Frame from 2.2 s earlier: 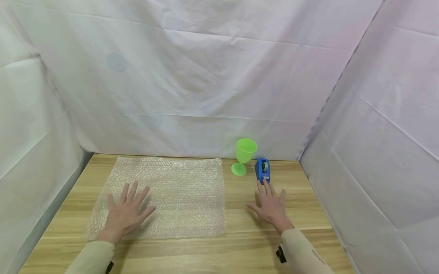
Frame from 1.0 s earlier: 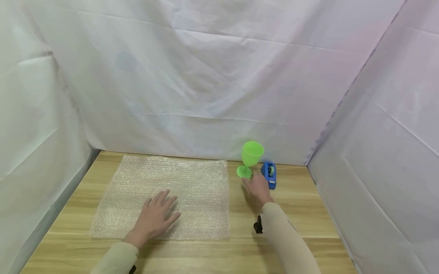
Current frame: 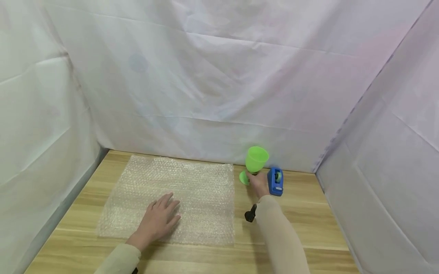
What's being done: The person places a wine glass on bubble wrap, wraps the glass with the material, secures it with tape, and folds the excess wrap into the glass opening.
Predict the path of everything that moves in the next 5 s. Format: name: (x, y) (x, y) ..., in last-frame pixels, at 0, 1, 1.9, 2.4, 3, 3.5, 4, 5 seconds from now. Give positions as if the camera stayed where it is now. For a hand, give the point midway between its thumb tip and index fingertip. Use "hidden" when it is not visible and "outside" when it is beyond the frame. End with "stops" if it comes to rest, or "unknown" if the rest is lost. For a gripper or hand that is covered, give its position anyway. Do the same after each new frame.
green plastic wine glass: (254, 164) (247, 167) (242, 181) (227, 182) (215, 187) (203, 193) (195, 197) (169, 202)
clear bubble wrap sheet: (174, 199) (174, 199) (174, 199) (173, 199) (186, 202) (194, 204) (199, 205) (199, 206)
left hand: (178, 210) (151, 203) (133, 202) (131, 203) (139, 205) (147, 209) (151, 211) (146, 209)
right hand: (250, 172) (243, 179) (238, 195) (223, 197) (212, 203) (200, 212) (191, 218) (164, 225)

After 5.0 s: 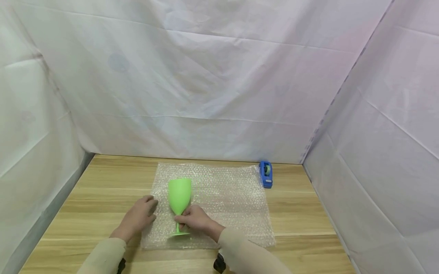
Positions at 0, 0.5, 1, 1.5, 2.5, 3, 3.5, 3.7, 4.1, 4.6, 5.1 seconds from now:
green plastic wine glass: (180, 202) (169, 203) (167, 204) (166, 204) (168, 204) (168, 203) (168, 203) (167, 203) (166, 203) (168, 202) (171, 202)
left hand: (155, 211) (152, 211) (152, 211) (151, 210) (157, 192) (161, 193) (162, 193) (161, 192) (160, 192) (153, 190) (158, 191)
right hand: (175, 225) (164, 228) (160, 228) (158, 228) (160, 228) (163, 226) (175, 198) (174, 197) stops

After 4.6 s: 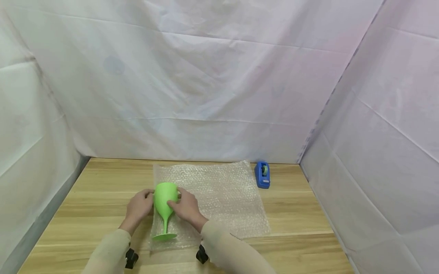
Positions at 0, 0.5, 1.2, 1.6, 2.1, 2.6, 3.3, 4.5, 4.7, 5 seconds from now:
green plastic wine glass: (166, 205) (169, 205) (174, 204) (177, 204) (178, 202) (178, 203) (181, 203) stops
left hand: (151, 194) (155, 194) (163, 191) (168, 189) (171, 188) (168, 186) (173, 191) stops
right hand: (170, 197) (173, 197) (178, 195) (178, 193) (180, 194) (179, 198) (185, 194) (188, 193) stops

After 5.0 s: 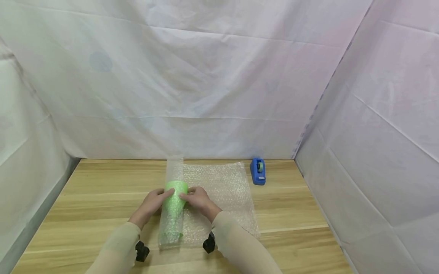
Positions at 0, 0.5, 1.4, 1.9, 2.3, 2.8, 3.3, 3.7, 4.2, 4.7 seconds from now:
green plastic wine glass: (175, 203) (174, 203) (179, 203) (178, 203) (179, 203) (182, 205) (184, 205) (186, 205) stops
left hand: (167, 192) (167, 190) (172, 193) (173, 192) (172, 190) (172, 192) (174, 190) (177, 191) stops
right hand: (182, 195) (181, 194) (188, 192) (188, 193) (184, 198) (189, 196) (191, 196) (189, 198) (192, 195) (194, 196)

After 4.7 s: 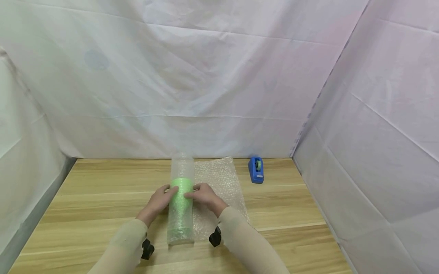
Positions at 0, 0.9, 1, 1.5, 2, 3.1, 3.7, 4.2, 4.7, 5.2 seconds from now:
clear bubble wrap sheet: (200, 199) (197, 199) (197, 199) (195, 198) (195, 197) (194, 197) (193, 198) stops

